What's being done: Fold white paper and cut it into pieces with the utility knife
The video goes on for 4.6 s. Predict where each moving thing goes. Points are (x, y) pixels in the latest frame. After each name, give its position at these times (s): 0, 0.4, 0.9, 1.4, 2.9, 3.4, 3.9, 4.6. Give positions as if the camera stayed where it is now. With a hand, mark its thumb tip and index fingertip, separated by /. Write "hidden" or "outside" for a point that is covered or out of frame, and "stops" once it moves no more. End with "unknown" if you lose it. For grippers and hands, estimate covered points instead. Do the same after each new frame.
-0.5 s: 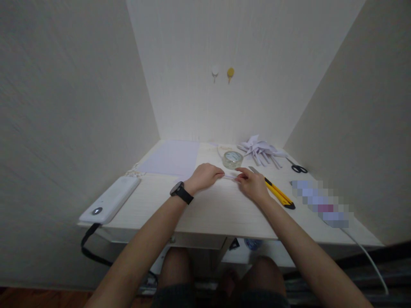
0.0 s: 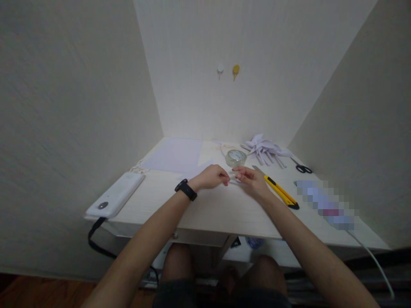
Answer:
left hand: (227, 179)/(227, 185) (229, 179)/(229, 184) (230, 178)/(229, 184) (228, 177)/(229, 183) (230, 177)/(231, 178) (230, 176)/(230, 175) (228, 177)/(229, 177) (228, 180)/(229, 182)

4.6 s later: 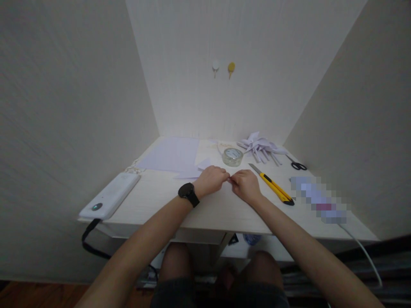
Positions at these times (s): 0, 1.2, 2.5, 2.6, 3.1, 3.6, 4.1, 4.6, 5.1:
narrow white paper strip: (230, 178) (230, 181) (219, 191) (220, 192) (220, 197) (221, 198) stops
yellow utility knife: (274, 187) (274, 187) (271, 182) (273, 183) (275, 183) (264, 199) (263, 198) (264, 197) (260, 200)
left hand: (224, 178)/(225, 181) (227, 181)/(225, 182) (217, 193)/(220, 190) (217, 195)/(220, 193) (217, 197)/(224, 199) stops
right hand: (230, 180)/(230, 183) (230, 181)/(229, 183) (265, 178)/(265, 176) (269, 180)/(275, 179) (272, 186)/(275, 181) (277, 203)/(249, 192) (277, 201)/(247, 192) (276, 200)/(247, 192) (267, 202)/(243, 195)

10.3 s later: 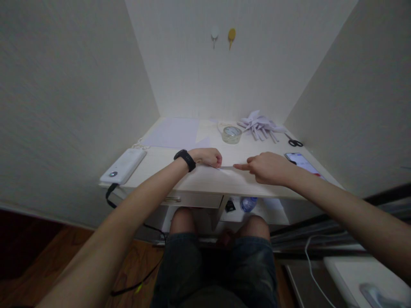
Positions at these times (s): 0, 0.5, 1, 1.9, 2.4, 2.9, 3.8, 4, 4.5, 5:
yellow utility knife: (248, 167) (248, 167) (251, 166) (264, 172) (266, 177) (268, 172) (269, 169) (271, 162) (274, 155) (264, 158)
left hand: (215, 168)/(217, 168) (215, 168)/(217, 168) (218, 167)/(219, 168) (224, 161)/(224, 164) (223, 164)/(224, 166) (223, 166)/(225, 166) (224, 165)/(226, 166) (223, 166)/(225, 167) (224, 163)/(228, 160) (224, 160)/(227, 158)
right hand: (255, 171)/(234, 164) (255, 172)/(234, 164) (257, 169)/(236, 163) (260, 175)/(245, 161) (258, 178)/(247, 168) (260, 175)/(249, 166) (262, 172)/(252, 165) (263, 169)/(252, 164) (270, 154)/(269, 148) (259, 153)/(258, 156)

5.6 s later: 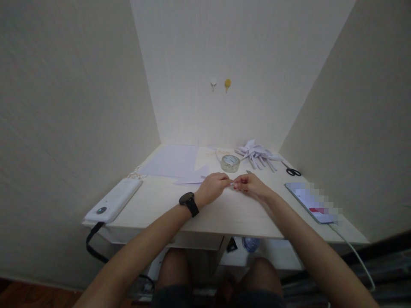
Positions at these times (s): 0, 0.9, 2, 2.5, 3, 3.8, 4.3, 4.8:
narrow white paper strip: (232, 181) (230, 183) (220, 179) (223, 178) (221, 178) hidden hidden hidden
creased white paper square: (196, 176) (196, 176) (201, 176) (192, 181) (182, 188) (221, 175) (218, 177) (226, 191)
left hand: (229, 185)/(232, 185) (226, 184)/(227, 182) (201, 185)/(199, 177) unknown
right hand: (232, 186)/(234, 188) (234, 181)/(234, 185) (233, 176)/(236, 182) (236, 177)/(238, 185) (234, 178)/(239, 184) (228, 179)/(226, 168) (232, 179)/(232, 166) (244, 190)/(241, 176)

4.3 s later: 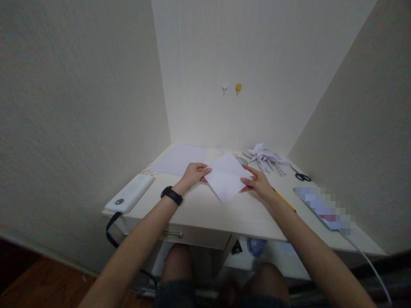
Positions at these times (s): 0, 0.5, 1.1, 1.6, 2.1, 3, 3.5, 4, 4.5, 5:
creased white paper square: (227, 176) (234, 190) (235, 197) (235, 190) (234, 197) (237, 189) (238, 177) (239, 179) (242, 177) (239, 179)
left hand: (213, 170)/(211, 170) (214, 189)/(216, 185) (214, 200)/(216, 189) (217, 198)/(214, 195) (227, 209)/(216, 208) (232, 179)/(226, 175) (227, 171)/(226, 170) (228, 175)/(225, 169) (230, 176)/(228, 171) (231, 177)/(230, 174)
right hand: (240, 179)/(240, 167) (252, 191)/(249, 177) (252, 203)/(248, 191) (253, 196)/(254, 193) (252, 194)/(258, 190) (237, 187)/(241, 176) (235, 174)/(238, 164) (233, 177)/(238, 168) (236, 176)/(241, 165) (235, 180)/(236, 167)

